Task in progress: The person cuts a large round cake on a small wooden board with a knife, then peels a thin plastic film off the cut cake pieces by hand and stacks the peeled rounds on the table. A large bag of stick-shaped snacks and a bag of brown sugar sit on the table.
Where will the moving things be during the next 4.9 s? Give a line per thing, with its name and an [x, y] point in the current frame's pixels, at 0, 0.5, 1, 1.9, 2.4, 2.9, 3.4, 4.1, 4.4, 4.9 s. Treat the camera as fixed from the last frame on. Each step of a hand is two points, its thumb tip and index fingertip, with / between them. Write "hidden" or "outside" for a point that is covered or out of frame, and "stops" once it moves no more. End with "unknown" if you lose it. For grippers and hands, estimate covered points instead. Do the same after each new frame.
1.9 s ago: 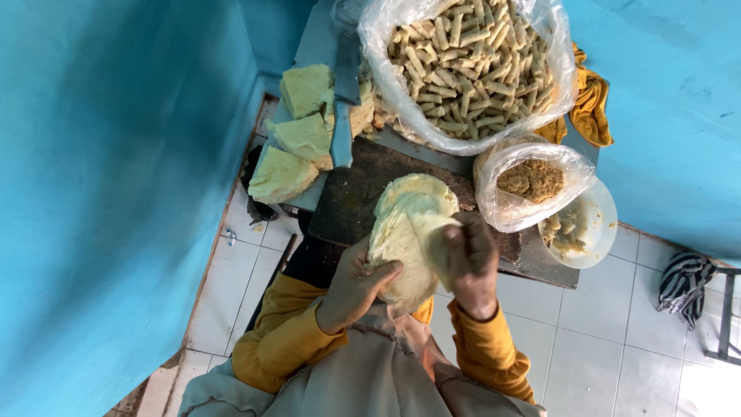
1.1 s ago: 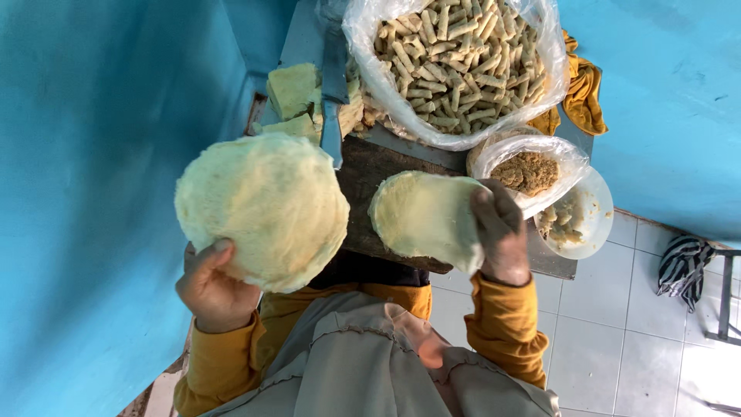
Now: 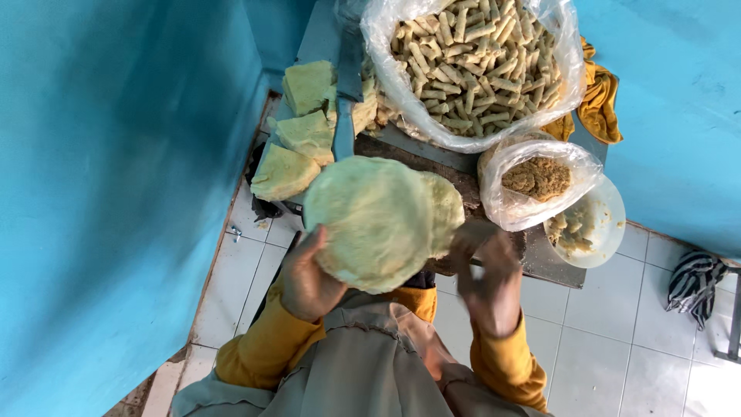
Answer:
thick stack of round pastry wrappers: [369, 222] [402, 227] [406, 229] [398, 230] [396, 235] [353, 239] [271, 216] [337, 217] [392, 228] [399, 231]
thin round pastry wrapper: hidden hidden [422, 235] [417, 234] [421, 226] [488, 221] [419, 209] [447, 209] stops
left hand: [319, 229]/[350, 206] [400, 287]/[399, 221] [406, 292]/[400, 222] [400, 274]/[402, 231] [401, 256]/[402, 220] [321, 265]/[328, 254] [250, 255]/[235, 232] [314, 253]/[314, 236] [374, 259]/[362, 209] [405, 282]/[377, 197]
right hand: [448, 247]/[450, 242] [409, 291]/[412, 268] [411, 282]/[414, 264] [426, 254]/[422, 247] [414, 244]/[421, 234] [533, 205]/[530, 195] [458, 199]/[455, 197] [464, 220]/[472, 209] [401, 286]/[407, 264] [430, 253]/[429, 253]

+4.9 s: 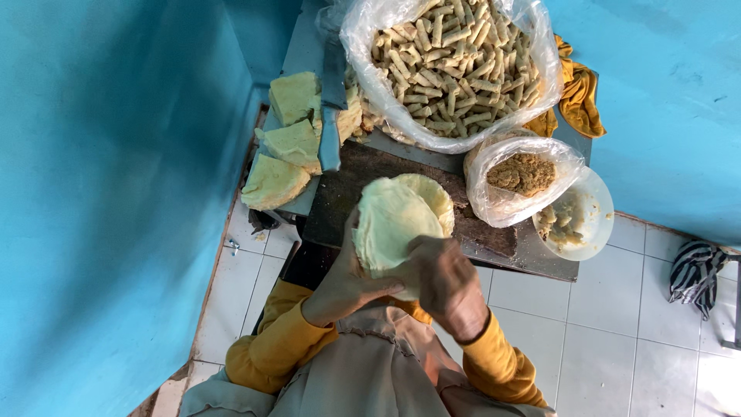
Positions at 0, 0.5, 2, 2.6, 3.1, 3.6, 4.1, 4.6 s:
thick stack of round pastry wrappers: [391, 234] [395, 263] [309, 229] [312, 218] [350, 214] [398, 231] [392, 225] [388, 229]
thin round pastry wrapper: [403, 226] [406, 227] [410, 213] [410, 214] [426, 214] [442, 200] stops
left hand: [399, 284]/[368, 202] [387, 266]/[385, 223] [270, 258]/[276, 230] [275, 254]/[274, 237] [323, 241]/[320, 224] [373, 244]/[382, 224] [358, 248]/[373, 239] [387, 267]/[385, 224]
right hand: [422, 254]/[421, 254] [415, 254]/[418, 237] [435, 205]/[431, 198] [440, 203]/[440, 199] [446, 210]/[453, 207] [437, 220]/[430, 199] [387, 281]/[391, 264] [417, 262]/[414, 257]

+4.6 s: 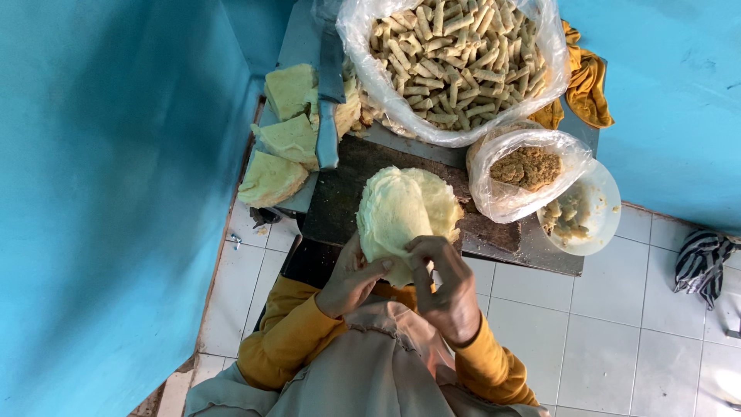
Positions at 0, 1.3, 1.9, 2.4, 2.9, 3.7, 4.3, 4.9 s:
thick stack of round pastry wrappers: [389, 225] [346, 234] [305, 201] [345, 201] [352, 202] [393, 222] [387, 217] [393, 226]
thin round pastry wrapper: [404, 218] [478, 225] [414, 210] [429, 212] [439, 206] [432, 202] stops
left hand: [388, 263]/[387, 219] [333, 263]/[315, 247] [269, 233]/[277, 215] [310, 227]/[310, 214] [319, 233]/[321, 213] [402, 262]/[391, 210] [407, 257]/[391, 208] [410, 262]/[401, 218]
right hand: [419, 258]/[415, 253] [509, 219]/[505, 200] [440, 200]/[437, 200] [444, 209]/[456, 212] [415, 239]/[418, 234] [427, 251]/[419, 245] [411, 255]/[413, 244] [412, 249]/[410, 246]

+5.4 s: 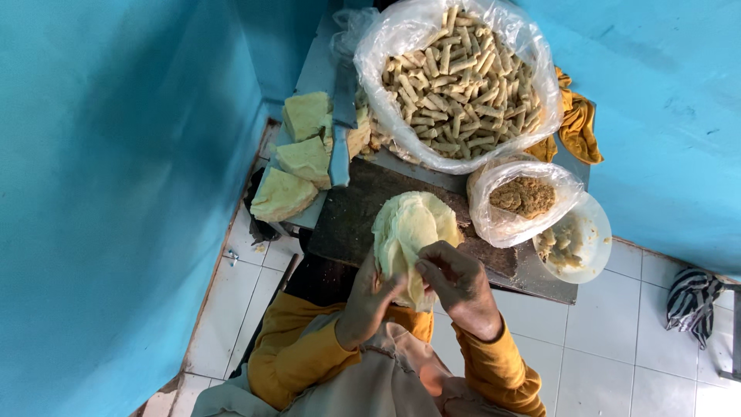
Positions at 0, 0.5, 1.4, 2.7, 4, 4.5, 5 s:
thick stack of round pastry wrappers: [396, 246] [396, 247] [379, 254] [333, 215] [387, 256] [307, 247] [309, 238]
thin round pastry wrapper: [416, 240] [416, 240] [467, 252] [428, 225] [433, 221] [433, 221] hidden
thin round pastry wrapper: hidden hidden hidden hidden [419, 241] [469, 254] [416, 236]
left hand: [402, 275]/[401, 238] [404, 274]/[401, 237] [358, 260]/[363, 245] [301, 234]/[298, 223] [354, 249]/[371, 240] [274, 281]/[249, 238] [245, 252]/[274, 220]
right hand: [422, 267]/[420, 264] [428, 263]/[426, 260] [492, 247]/[492, 225] [396, 264]/[398, 258] [430, 262]/[433, 243] [469, 245]/[467, 236] [441, 234]/[445, 216]

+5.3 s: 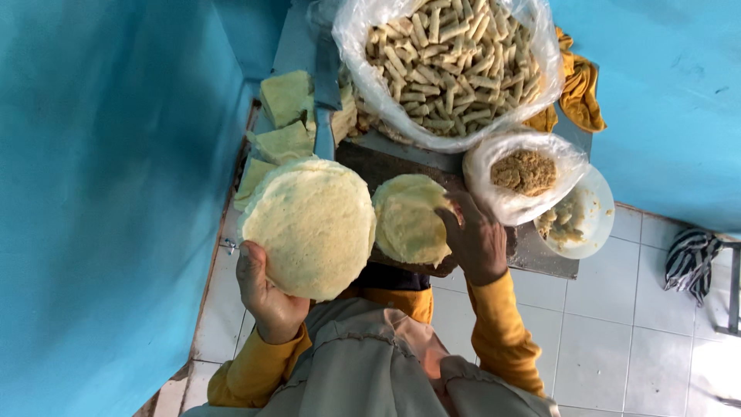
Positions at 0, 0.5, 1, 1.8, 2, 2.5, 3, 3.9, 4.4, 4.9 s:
thick stack of round pastry wrappers: [309, 229] [311, 230] [313, 229] [316, 228] [311, 228] [314, 227] [310, 228] [308, 224] [313, 223] [384, 234]
thin round pastry wrapper: [412, 218] [407, 218] [410, 208] [409, 222] [401, 222] [412, 211] [414, 210] [424, 213] [419, 215] [428, 214]
left hand: [244, 248]/[265, 215] [251, 249]/[273, 216] [253, 248]/[275, 216] [255, 244]/[278, 213] [251, 245]/[272, 213] [254, 244]/[277, 212] [249, 247]/[272, 213] [247, 244]/[267, 211] [256, 244]/[275, 212] [341, 239]/[364, 227]
right hand: [442, 212]/[450, 195] [418, 194]/[419, 190] [394, 235]/[399, 226] [395, 194]/[389, 180] [395, 192]/[391, 183] [390, 211]/[390, 201] [384, 223]/[385, 217] [387, 234]/[387, 207] [409, 260]/[403, 249] [389, 280]/[390, 263]

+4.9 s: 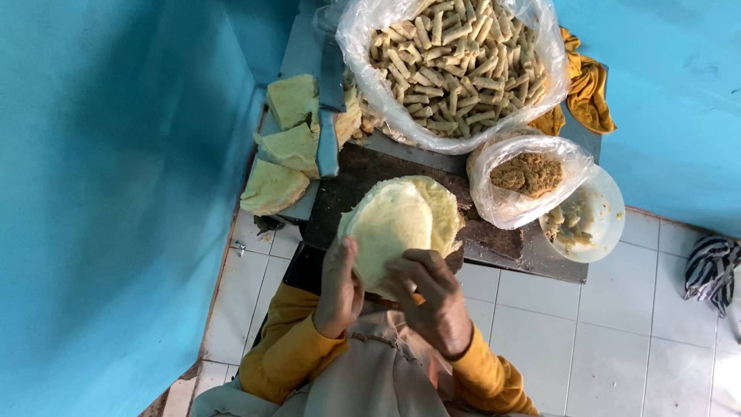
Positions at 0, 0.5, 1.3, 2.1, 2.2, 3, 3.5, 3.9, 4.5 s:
thick stack of round pastry wrappers: [388, 236] [386, 235] [397, 258] [302, 248] [277, 237] [300, 238] [352, 241] [384, 234] [379, 236]
thin round pastry wrapper: hidden [396, 230] [412, 234] [496, 248] [476, 242] [415, 220] [421, 218] [437, 211] [437, 211]
left hand: [345, 241]/[369, 229] [402, 279]/[388, 225] [393, 261]/[393, 232] [278, 275]/[255, 253] [239, 266]/[235, 227] [259, 261]/[266, 225] [320, 257]/[322, 244] [347, 245]/[358, 223] [374, 264]/[380, 227]
right hand: [392, 281]/[393, 265] [416, 264]/[412, 259] [439, 235]/[433, 238] [504, 226]/[491, 217] [488, 220]/[474, 214] [447, 216]/[455, 207] [427, 236]/[427, 204] [388, 291]/[386, 279] [410, 267]/[409, 256]

